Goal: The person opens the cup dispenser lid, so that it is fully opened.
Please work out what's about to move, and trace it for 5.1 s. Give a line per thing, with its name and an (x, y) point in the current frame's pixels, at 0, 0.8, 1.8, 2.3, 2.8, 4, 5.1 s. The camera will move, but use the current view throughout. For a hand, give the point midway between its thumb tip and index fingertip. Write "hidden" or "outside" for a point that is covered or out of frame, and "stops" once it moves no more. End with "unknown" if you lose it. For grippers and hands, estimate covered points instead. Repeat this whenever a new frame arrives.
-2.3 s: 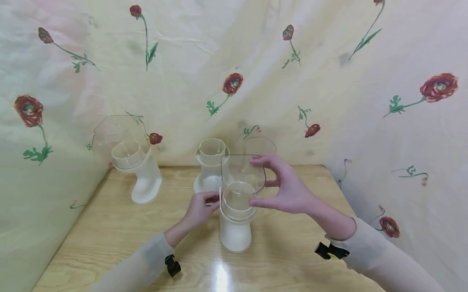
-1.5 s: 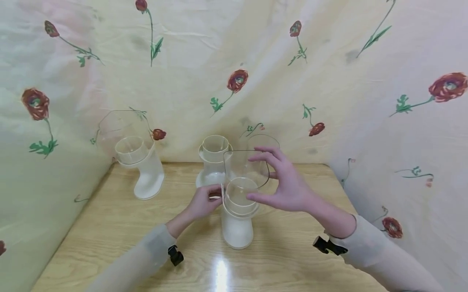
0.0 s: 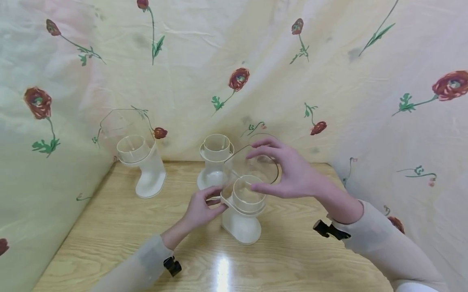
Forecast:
right hand: (255, 174) (251, 170) (246, 168) (240, 168) (243, 169) (238, 169) (262, 170)

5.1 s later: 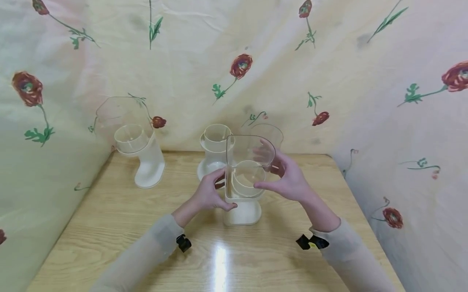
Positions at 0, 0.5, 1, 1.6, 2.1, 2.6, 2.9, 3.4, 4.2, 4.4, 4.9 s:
clear plastic dispenser cover: (249, 162) (252, 162) (252, 162) (253, 157) (251, 157) (250, 159) (252, 161) (251, 159) (253, 147) (261, 141) (272, 137)
right hand: (265, 163) (263, 158) (264, 160) (264, 157) (268, 150) (270, 141) (272, 149) (250, 155) (254, 139) (260, 131) (280, 120)

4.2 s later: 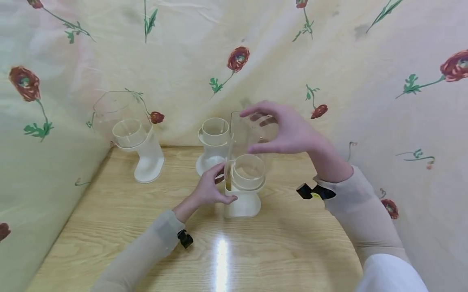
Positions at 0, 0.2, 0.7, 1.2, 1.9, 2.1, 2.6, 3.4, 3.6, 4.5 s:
white cup dispenser base: (244, 188) (244, 188) (240, 190) (234, 189) (221, 194) (217, 197) (209, 192) (175, 168) (176, 166) hidden
clear plastic dispenser cover: (252, 140) (259, 135) (268, 130) (285, 133) (306, 136) (307, 136) (313, 136) (306, 147) (304, 150) (294, 160)
left hand: (243, 181) (241, 181) (235, 179) (227, 180) (217, 176) (216, 177) (210, 174) (178, 152) (177, 149) unknown
right hand: (253, 133) (258, 125) (277, 113) (290, 110) (305, 115) (309, 116) (317, 118) (312, 131) (310, 133) (304, 139)

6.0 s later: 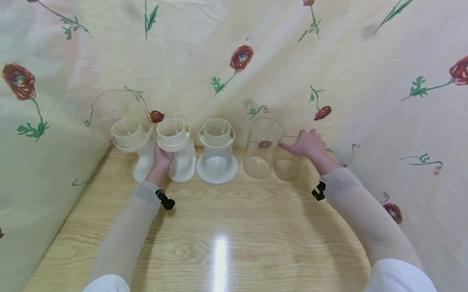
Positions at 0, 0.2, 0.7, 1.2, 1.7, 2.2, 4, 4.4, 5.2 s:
clear plastic dispenser cover: (292, 158) (292, 158) (304, 158) stops
white cup dispenser base: (137, 148) (137, 148) (137, 148) (137, 148) (137, 148) (139, 153) (133, 170) (159, 192) (234, 212)
clear plastic dispenser cover: (120, 116) (120, 116) (120, 116) (120, 116) (120, 116) (120, 116) (114, 128) (146, 139) (240, 162)
left hand: (177, 138) (179, 142) (174, 147) (151, 161) (136, 154) (142, 149) (125, 161) (153, 173) (226, 182)
right hand: (299, 139) (300, 137) (309, 123) (290, 98) (238, 96) (181, 103) (131, 120) (170, 135) (263, 165)

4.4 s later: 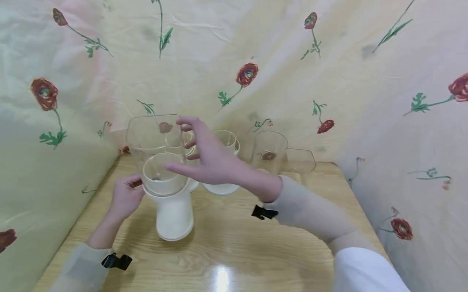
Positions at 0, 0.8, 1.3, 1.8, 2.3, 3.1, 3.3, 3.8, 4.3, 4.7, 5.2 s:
white cup dispenser base: (170, 195) (238, 215) (244, 214) (243, 215) (243, 216) (244, 216) (244, 216) (246, 216) (245, 212) stops
clear plastic dispenser cover: (156, 148) (244, 171) (256, 175) (252, 177) (250, 177) (250, 176) (249, 176) (250, 175) stops
left hand: (161, 180) (230, 191) (240, 190) (239, 192) stops
right hand: (179, 144) (266, 174) (277, 180) (272, 181) (267, 183) (265, 179) (264, 180) (262, 178) (261, 177) (257, 174) (255, 172)

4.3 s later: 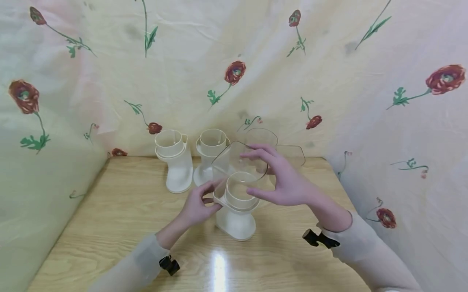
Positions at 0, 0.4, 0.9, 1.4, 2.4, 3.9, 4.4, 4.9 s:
right hand: (251, 174) (247, 171) (245, 169) (241, 165) (233, 166) (238, 159) (242, 163) (251, 163)

